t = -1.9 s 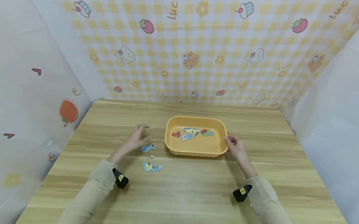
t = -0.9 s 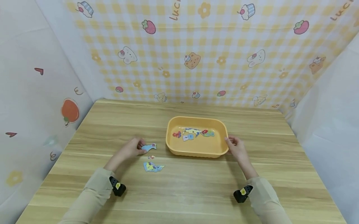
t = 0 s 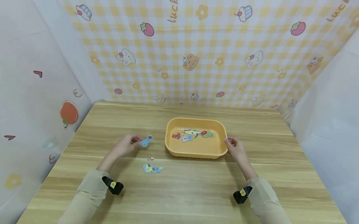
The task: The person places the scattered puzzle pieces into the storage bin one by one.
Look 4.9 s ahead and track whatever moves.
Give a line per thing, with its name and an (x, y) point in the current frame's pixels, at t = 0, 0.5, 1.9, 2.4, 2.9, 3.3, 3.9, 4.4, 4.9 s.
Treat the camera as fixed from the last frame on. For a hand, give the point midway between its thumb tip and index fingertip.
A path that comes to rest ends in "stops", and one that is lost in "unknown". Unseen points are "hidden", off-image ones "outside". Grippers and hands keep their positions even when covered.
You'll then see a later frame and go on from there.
light blue puzzle piece with red dot: (146, 142) (154, 135) (176, 134) (188, 137) (195, 138) (199, 139) (204, 141) stops
left hand: (139, 143) (147, 136) (170, 132) (183, 134) (191, 135) (195, 137) (200, 136) (196, 134) (176, 133)

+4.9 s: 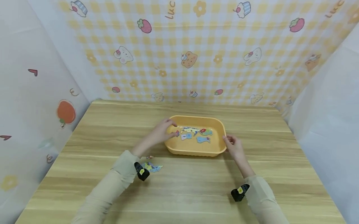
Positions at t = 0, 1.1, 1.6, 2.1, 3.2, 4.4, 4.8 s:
tiny orange puzzle piece: (150, 157) (150, 157) (150, 157) (150, 149) (174, 133) (175, 142) (175, 142)
left hand: (175, 131) (147, 157) (146, 158) (146, 151) (171, 134) (175, 137) (170, 127)

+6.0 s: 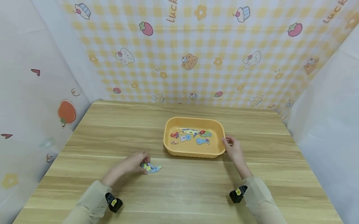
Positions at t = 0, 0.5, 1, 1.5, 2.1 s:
blue and yellow puzzle piece: (151, 168) (150, 163) (164, 153) (181, 143) (188, 145)
left hand: (145, 169) (144, 161) (156, 150) (174, 141) (183, 143)

